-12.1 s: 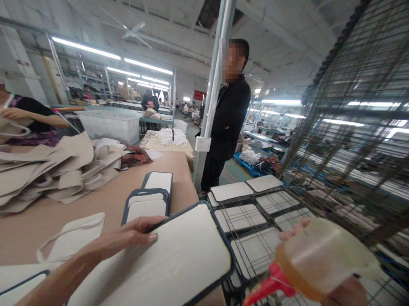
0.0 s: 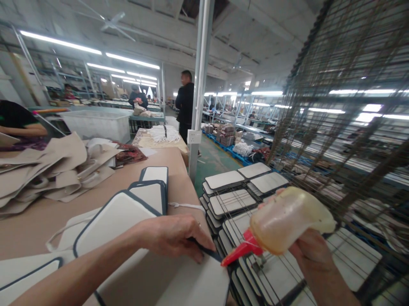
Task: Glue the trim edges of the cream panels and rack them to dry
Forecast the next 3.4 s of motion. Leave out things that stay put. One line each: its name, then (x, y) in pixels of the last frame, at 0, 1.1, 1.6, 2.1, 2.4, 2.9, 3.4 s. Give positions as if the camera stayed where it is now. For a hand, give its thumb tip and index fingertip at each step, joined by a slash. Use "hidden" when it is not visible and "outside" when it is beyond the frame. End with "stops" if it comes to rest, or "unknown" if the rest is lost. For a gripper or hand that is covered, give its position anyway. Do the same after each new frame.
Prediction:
glue bottle with red nozzle: hidden (275, 228) (271, 232) (267, 233) (271, 233) (272, 226) hidden
cream panel with navy trim: (163, 282) (142, 279) (134, 277) (135, 270) (138, 264) (158, 246) (167, 240)
left hand: (206, 261)/(225, 262) (185, 231)/(199, 233) (179, 219)/(191, 220) (175, 212)/(185, 215) (174, 208)/(186, 205) (172, 199)/(179, 195) (170, 200)/(172, 198)

